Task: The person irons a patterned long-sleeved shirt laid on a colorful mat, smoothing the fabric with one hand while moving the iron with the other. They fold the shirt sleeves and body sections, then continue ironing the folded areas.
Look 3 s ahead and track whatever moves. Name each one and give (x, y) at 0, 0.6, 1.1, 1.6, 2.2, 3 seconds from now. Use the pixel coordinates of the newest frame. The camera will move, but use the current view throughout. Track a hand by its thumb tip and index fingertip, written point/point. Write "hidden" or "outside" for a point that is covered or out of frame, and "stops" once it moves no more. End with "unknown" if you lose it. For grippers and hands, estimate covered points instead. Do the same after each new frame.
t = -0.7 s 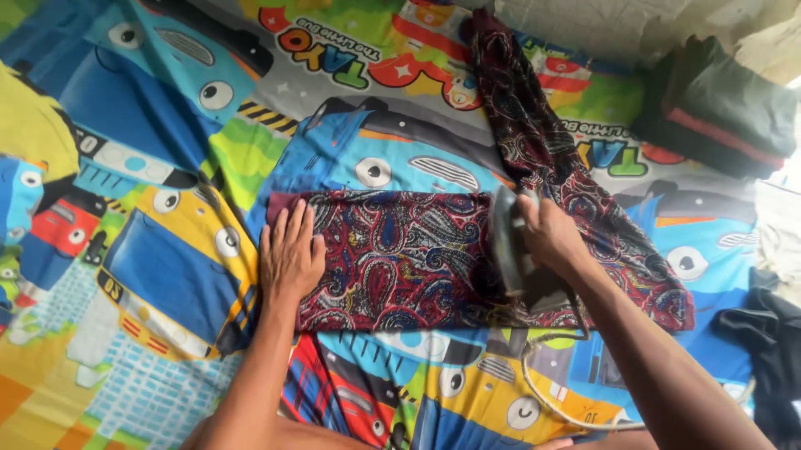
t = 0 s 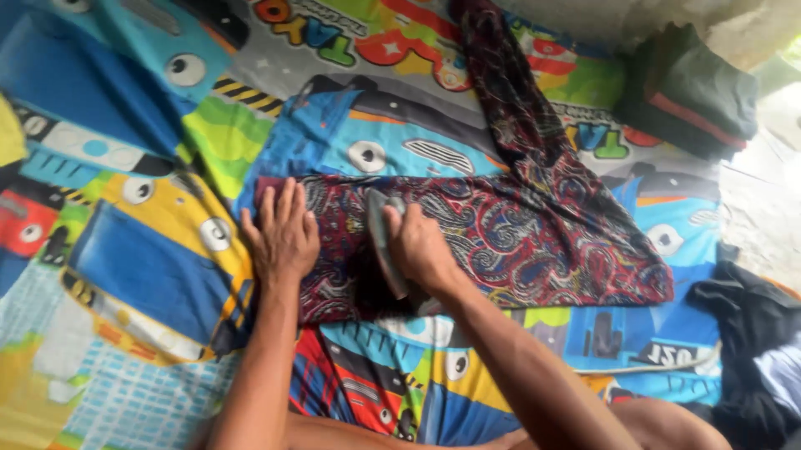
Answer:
clothes iron with cord: (393, 246) (533, 259) (567, 272) (662, 306) (660, 257) (682, 275)
left hand: (305, 215)/(300, 186) (313, 219)/(304, 186) (415, 228)/(401, 197) (414, 229)/(397, 197) (417, 222)/(407, 189) (440, 234)/(439, 205)
right hand: (388, 211)/(405, 226) (543, 223)/(549, 241) (568, 242)/(575, 258) (675, 276)/(680, 292) (664, 226)/(671, 241) (714, 237)/(720, 260)

